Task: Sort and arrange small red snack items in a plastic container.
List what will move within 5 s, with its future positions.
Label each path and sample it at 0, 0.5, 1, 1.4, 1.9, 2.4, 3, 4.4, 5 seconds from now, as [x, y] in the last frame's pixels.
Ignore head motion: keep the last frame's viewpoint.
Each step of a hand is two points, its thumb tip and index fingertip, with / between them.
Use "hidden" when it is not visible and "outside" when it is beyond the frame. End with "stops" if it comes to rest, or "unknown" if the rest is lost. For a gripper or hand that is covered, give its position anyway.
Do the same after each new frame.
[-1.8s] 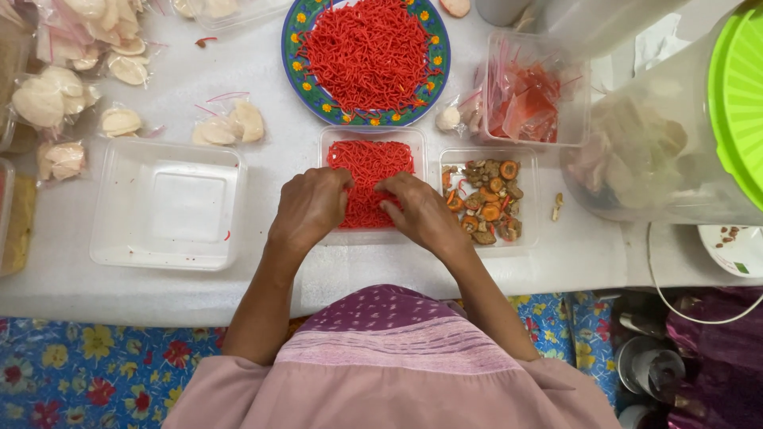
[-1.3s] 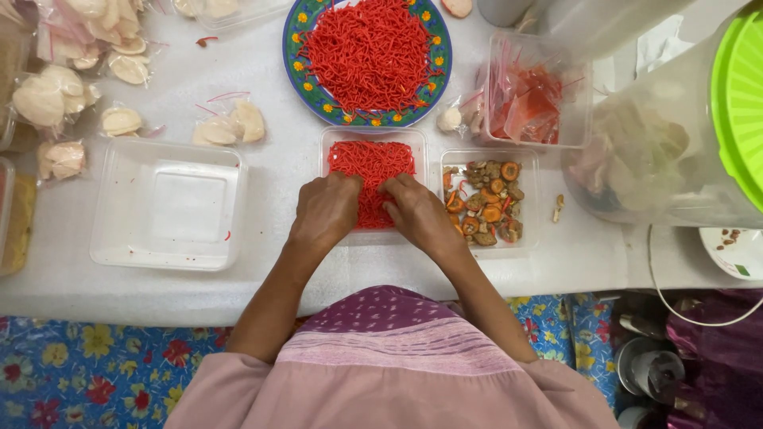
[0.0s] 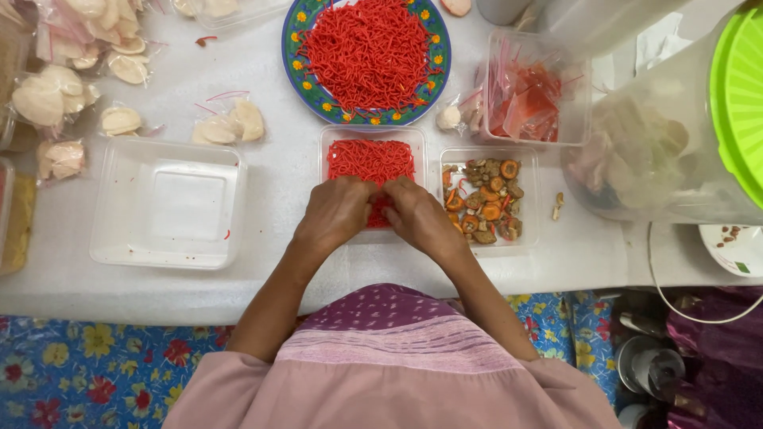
left hand: [360, 206]/[370, 205] [367, 212]/[371, 200] [367, 208]/[373, 204] [364, 193]/[372, 188] [367, 214]/[370, 208] [379, 195]/[383, 187] [350, 205]/[355, 201] [328, 197]/[340, 194] [333, 211]/[340, 214]
right hand: [387, 215]/[382, 193] [395, 217]/[387, 200] [396, 217]/[384, 204] [405, 204]/[392, 187] [404, 202]/[387, 184] [413, 202]/[396, 183] [404, 199]/[395, 191] [386, 192]/[377, 193] [390, 191]/[377, 179]

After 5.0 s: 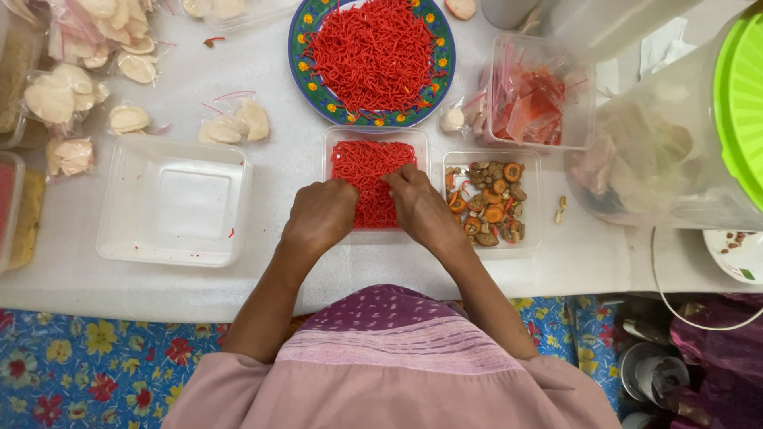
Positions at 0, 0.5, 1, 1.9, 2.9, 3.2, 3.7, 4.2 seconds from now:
left hand: [336, 211]/[343, 214] [341, 180]/[350, 177] [349, 173]/[357, 162] [351, 175]/[361, 163] [361, 182]/[365, 175] [366, 185]/[374, 180] [367, 191]/[375, 186] [363, 199]/[369, 195]
right hand: [394, 191]/[381, 180] [398, 173]/[390, 160] [392, 165]/[380, 156] [392, 177]/[388, 168] [395, 184]/[389, 170] [394, 196]/[388, 176] [396, 194]/[386, 182] [393, 208]/[387, 187]

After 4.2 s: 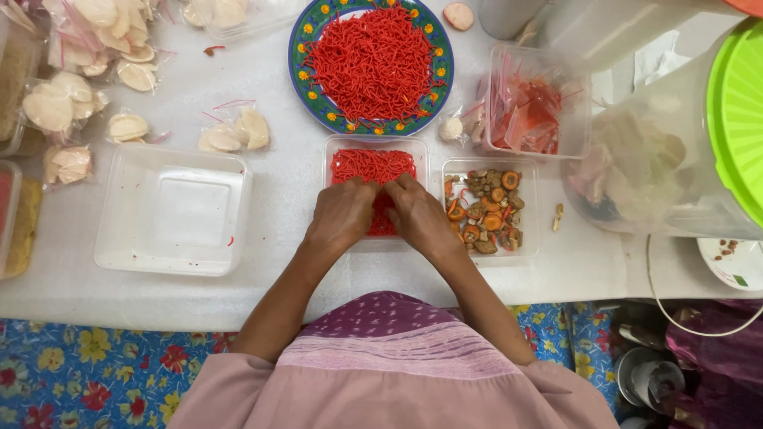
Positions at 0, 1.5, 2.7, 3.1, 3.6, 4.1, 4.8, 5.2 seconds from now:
left hand: [363, 207]/[369, 203] [355, 211]/[355, 207] [355, 204]/[358, 198] [355, 198]/[361, 194] [353, 184]/[359, 179] [360, 170]/[369, 158] [360, 158]/[368, 158] [357, 160]/[365, 165]
right hand: [392, 216]/[386, 196] [393, 211]/[386, 189] [384, 210]/[377, 189] [390, 201]/[383, 192] [389, 182]/[381, 171] [389, 177]/[384, 157] [391, 169]/[382, 148] [390, 174]/[383, 156]

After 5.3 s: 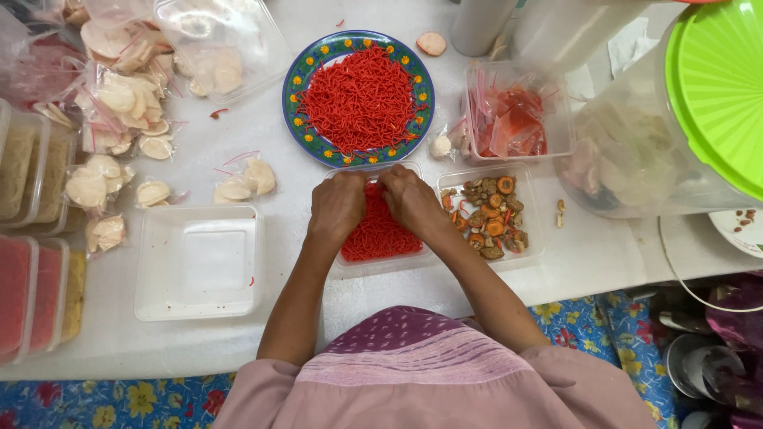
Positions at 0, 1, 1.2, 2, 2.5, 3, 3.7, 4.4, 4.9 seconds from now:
left hand: [351, 194]/[359, 195] [345, 199]/[351, 196] [350, 193]/[356, 192] [352, 195]/[356, 191] [352, 200]/[362, 195] [349, 199]/[361, 190] [355, 201]/[366, 189] stops

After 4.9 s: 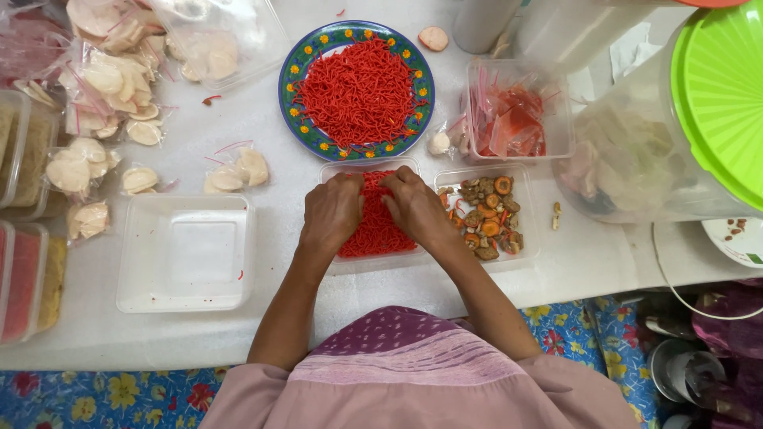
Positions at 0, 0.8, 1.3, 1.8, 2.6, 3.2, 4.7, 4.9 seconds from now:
left hand: [353, 200]/[356, 199] [361, 212]/[363, 210] [368, 215]/[370, 208] [357, 204]/[364, 205] [359, 202]/[358, 195] [362, 206]/[366, 202] [362, 222]/[367, 219] [361, 212]/[366, 210]
right hand: [386, 200]/[381, 185] [385, 218]/[378, 201] [385, 211]/[377, 194] [387, 205]/[382, 192] [384, 205]/[378, 184] [384, 208]/[378, 193] [390, 220]/[380, 210] [389, 210]/[383, 195]

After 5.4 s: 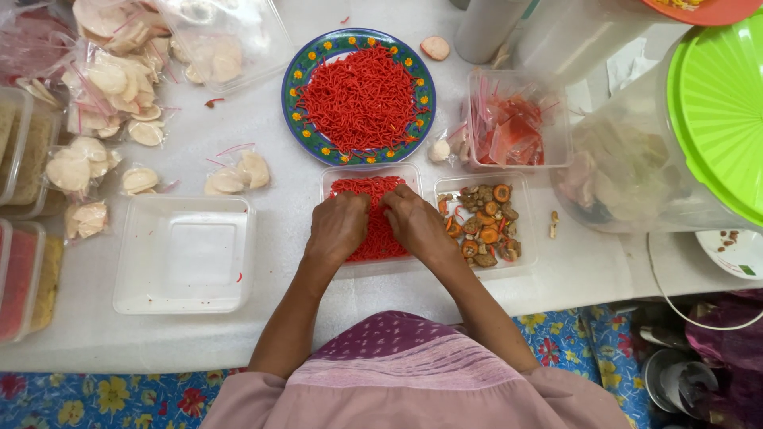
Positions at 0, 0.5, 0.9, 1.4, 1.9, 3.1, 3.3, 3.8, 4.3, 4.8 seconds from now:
left hand: [360, 215]/[364, 215] [363, 212]/[364, 204] [365, 201]/[363, 197] [358, 202]/[359, 199] [354, 202]/[355, 198] [362, 222]/[361, 214] [359, 221]/[362, 213] [362, 229]/[362, 220] stops
right hand: [388, 214]/[384, 206] [385, 209]/[380, 196] [386, 197]/[381, 185] [388, 200]/[383, 195] [382, 197]/[376, 185] [385, 220]/[382, 201] [387, 216]/[381, 203] [384, 230]/[378, 207] [384, 227]/[380, 207] [390, 219]/[384, 211]

